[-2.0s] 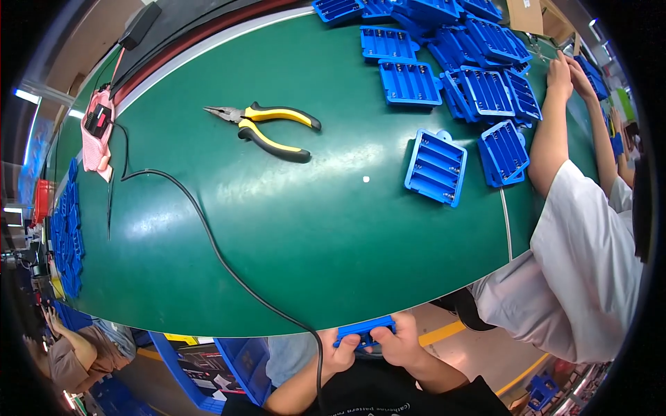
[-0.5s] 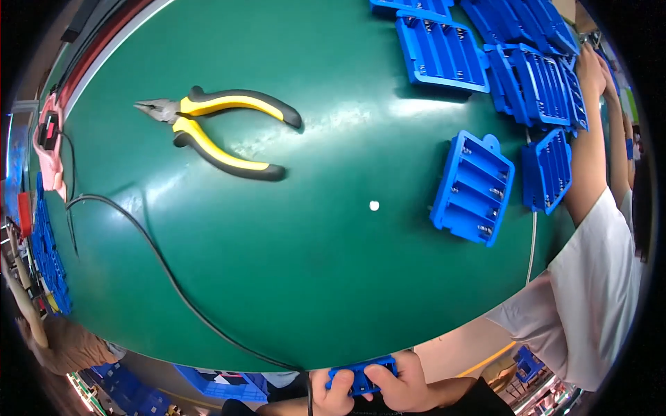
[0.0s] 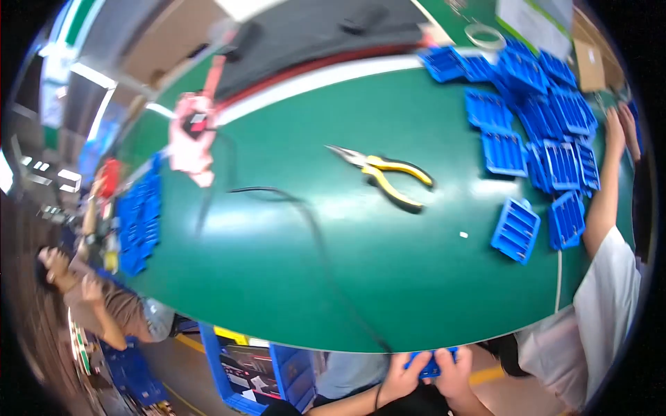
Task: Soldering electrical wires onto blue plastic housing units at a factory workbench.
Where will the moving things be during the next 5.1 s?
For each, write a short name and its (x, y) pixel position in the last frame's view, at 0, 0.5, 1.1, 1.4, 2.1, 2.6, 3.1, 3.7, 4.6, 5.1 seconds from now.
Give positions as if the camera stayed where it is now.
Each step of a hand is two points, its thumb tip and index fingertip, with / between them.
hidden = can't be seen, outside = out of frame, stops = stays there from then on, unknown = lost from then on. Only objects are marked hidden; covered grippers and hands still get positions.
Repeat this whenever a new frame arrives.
blue plastic battery housing: (431, 363) (296, 374) (149, 229) (147, 234) hidden hidden (130, 250) stops
blue plastic battery housing: (515, 230) (515, 230) (515, 230) (515, 230) (510, 230) (469, 227) (225, 192) (224, 182) (224, 188) (218, 187)
yellow and black needle-nose pliers: (382, 173) (382, 173) (382, 173) (382, 173) (343, 147) (334, 138) (346, 148) (320, 200) (315, 209) (317, 201)
left hand: (425, 354)/(430, 344) (299, 359)/(302, 347) (159, 217)/(141, 215) (159, 228)/(146, 219) (487, 254)/(507, 222) (429, 227)/(446, 196) (242, 190)/(225, 183) (242, 188)/(228, 174) (239, 186)/(228, 169) (234, 194)/(212, 175)
right hand: (437, 351)/(432, 349) (480, 318)/(476, 321) (502, 350)/(498, 346) (396, 226)/(421, 202) (335, 165)/(350, 142) (322, 167)/(329, 139) (347, 165)/(353, 154) (318, 212)/(337, 212) (316, 220)/(330, 218) (317, 214)/(328, 212)

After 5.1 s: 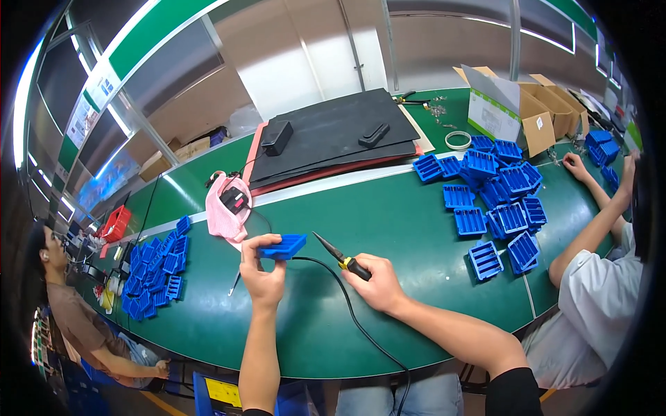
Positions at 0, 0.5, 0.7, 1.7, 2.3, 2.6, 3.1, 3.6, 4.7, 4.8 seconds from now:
yellow and black needle-nose pliers: (349, 263) (347, 267) (344, 270) (344, 271) (339, 270) (345, 270) (339, 278) (340, 279) (336, 283) (337, 285)
left hand: (286, 257)/(275, 239) (288, 251)/(280, 243) (288, 249)/(281, 236) (291, 257)/(294, 233) (291, 255)/(290, 233) (294, 257)/(298, 235) (300, 251)/(293, 230) stops
right hand: (347, 273)/(353, 274) (344, 277)/(349, 276) (343, 282)/(348, 278) (342, 283)/(343, 278) (337, 281)/(346, 283) (343, 283)/(352, 289) (338, 290)/(343, 289) (340, 292)/(341, 287) (335, 294)/(344, 299) (335, 296)/(343, 300)

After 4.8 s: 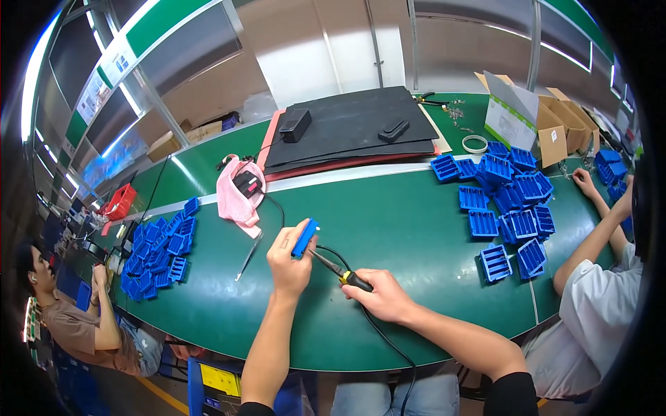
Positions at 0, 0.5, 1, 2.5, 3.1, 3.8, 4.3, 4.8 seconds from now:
blue plastic battery housing: (305, 238) (308, 239) (307, 241) (389, 354) (305, 414) (429, 382) (419, 379) (419, 382)
yellow and black needle-nose pliers: (349, 277) (345, 280) (346, 281) (395, 233) stops
left hand: (314, 238)/(308, 221) (316, 239)/(309, 220) (317, 242)/(313, 223) (371, 365)/(371, 348) outside (423, 392)/(421, 378) (412, 391)/(397, 366) (418, 387)/(399, 363)
right hand: (346, 288)/(352, 293) (344, 293)/(351, 295) (344, 293)/(354, 296) (395, 351)/(383, 348) (441, 392)/(434, 390) (429, 391)/(437, 373) (416, 389)/(422, 364) (421, 394)/(423, 371)

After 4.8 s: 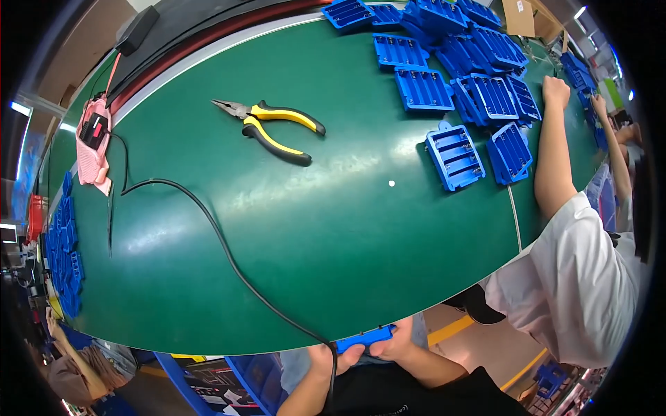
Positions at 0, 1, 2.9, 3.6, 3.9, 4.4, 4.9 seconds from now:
blue plastic battery housing: (364, 339) (384, 340) (382, 339) (385, 350) (387, 354) (393, 371) (393, 357)
left hand: (363, 348)/(331, 311) (370, 360)/(383, 312) (364, 350)/(367, 316) (370, 357)/(373, 330) (374, 360)/(381, 338) (375, 381)/(380, 365) (378, 352)/(384, 336)
right hand: (370, 360)/(367, 318) (384, 340)/(375, 333) (376, 343)/(377, 331) (380, 352)/(380, 341) (382, 355)/(381, 344) (390, 367)/(389, 355) (393, 342)/(391, 359)

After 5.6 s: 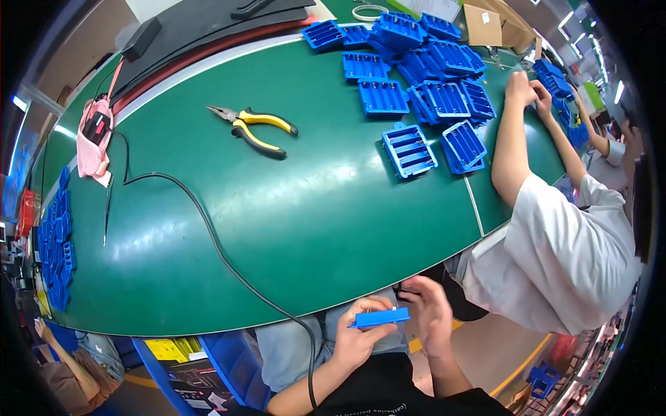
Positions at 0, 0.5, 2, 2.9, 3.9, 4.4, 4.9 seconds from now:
blue plastic battery housing: (380, 318) (354, 309) (357, 324) (356, 327) (358, 339) (362, 354) (363, 351)
left hand: (393, 326)/(382, 308) (361, 314)/(331, 293) (355, 332)/(352, 309) (349, 332)/(355, 313) (347, 340)/(357, 331) (357, 364)/(367, 353) (358, 360)/(368, 356)
right hand: (434, 323)/(417, 279) (359, 315)/(353, 285) (356, 327)/(345, 315) (358, 328)/(352, 320) (359, 342)/(351, 332) (360, 347)/(355, 341) (366, 349)/(359, 340)

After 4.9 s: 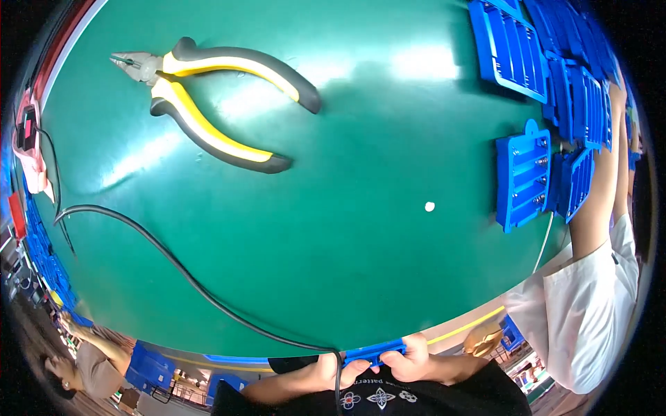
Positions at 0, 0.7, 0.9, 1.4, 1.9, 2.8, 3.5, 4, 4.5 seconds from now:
blue plastic battery housing: (373, 354) (365, 361) (365, 353) (314, 386) (70, 307) hidden hidden hidden (51, 314)
blue plastic battery housing: (523, 177) (523, 177) (523, 177) (523, 177) (523, 177) (523, 177) (497, 158) (198, 317) (58, 246)
yellow and black needle-nose pliers: (203, 94) (203, 94) (203, 94) (203, 94) (299, 36) (184, 39) (170, 65) (202, 29) (214, 53)
left hand: (366, 362)/(375, 351) (360, 356)/(371, 347) (357, 332)/(365, 324) (318, 347)/(319, 335) (73, 273)/(73, 265) unknown
right hand: (376, 356)/(370, 346) (365, 351)/(359, 340) (357, 335)/(351, 336) (384, 358)/(386, 344) (285, 115)/(311, 76) (156, 78)/(172, 48) (153, 90)/(168, 50) (172, 53)/(189, 23) (124, 156)/(141, 153)

